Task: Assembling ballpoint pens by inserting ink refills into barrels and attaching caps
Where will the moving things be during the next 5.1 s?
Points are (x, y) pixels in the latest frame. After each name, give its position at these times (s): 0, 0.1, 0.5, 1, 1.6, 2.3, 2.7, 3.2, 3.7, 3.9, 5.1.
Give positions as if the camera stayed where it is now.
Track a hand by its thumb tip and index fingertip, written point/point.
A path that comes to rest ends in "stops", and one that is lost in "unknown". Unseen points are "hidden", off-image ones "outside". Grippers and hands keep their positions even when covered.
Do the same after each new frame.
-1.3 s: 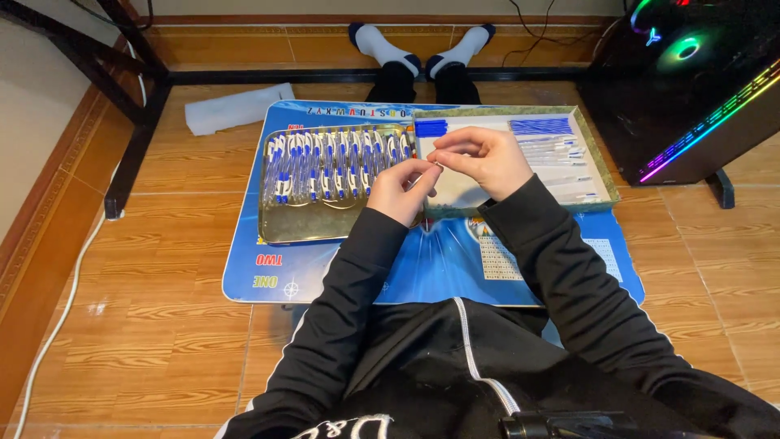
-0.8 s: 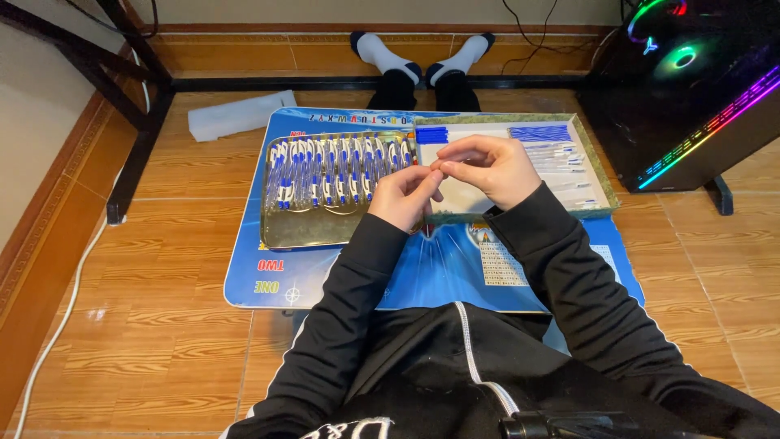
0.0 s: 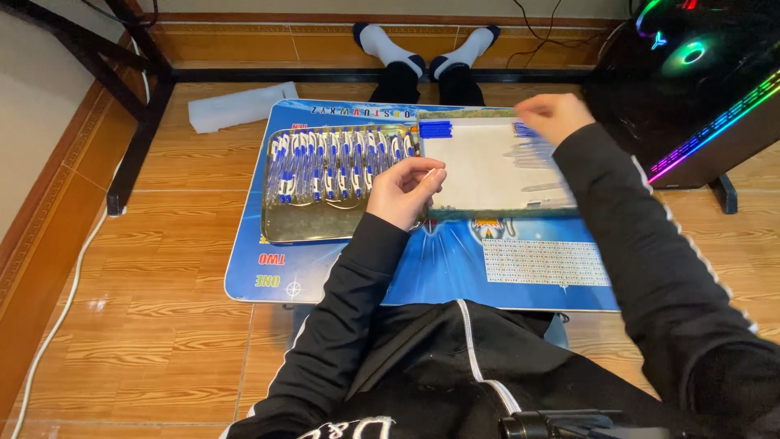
clear pen barrel with white clip: (428, 177) (427, 176) (426, 176) (409, 161) (418, 159) (409, 154) (409, 163) stops
thin blue ink refill: hidden hidden hidden (534, 107) (464, 146) hidden hidden hidden hidden hidden hidden
blue pen cap: hidden hidden hidden hidden hidden hidden hidden hidden hidden (460, 134) (438, 144)
left hand: (441, 174)/(441, 165) (442, 173)/(441, 162) (442, 172)/(442, 165) (425, 159)/(423, 153) (434, 156)/(433, 153) (423, 152)/(423, 146) (430, 159)/(427, 156) (428, 164)/(425, 159) (426, 164)/(423, 160) (426, 163)/(423, 158) (431, 157)/(430, 146)
right hand: (522, 119)/(517, 111) (540, 121)/(537, 115) (554, 130)/(556, 128) (555, 115)/(560, 113) (501, 138)/(497, 138) (431, 168)/(424, 138) (423, 158)/(422, 138) (422, 151)/(430, 148) (434, 148)/(440, 147) (442, 143)/(442, 136) (453, 135)/(448, 129)

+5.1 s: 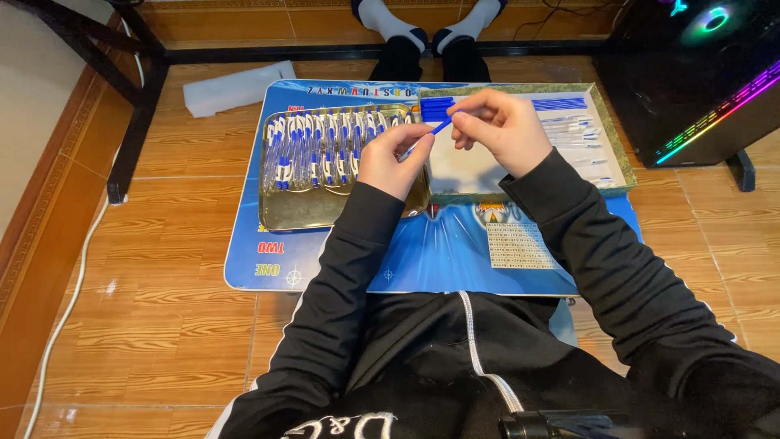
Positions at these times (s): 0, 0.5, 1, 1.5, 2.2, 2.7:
clear pen barrel with white clip: (414, 146) (416, 146) (419, 144) (414, 132) (298, 109) (301, 126)
blue pen cap: (441, 126) (440, 128) (435, 132) (425, 126) hidden hidden
left hand: (433, 139)/(432, 128) (435, 142)/(434, 132) (434, 143)/(433, 130) (429, 134)/(421, 122) (302, 121)/(292, 106) (303, 143)/(297, 125)
right hand: (456, 116)/(452, 110) (455, 114)/(451, 111) (439, 133)/(443, 127) (449, 151)/(437, 123) (488, 170)/(476, 167) (490, 176)/(477, 169)

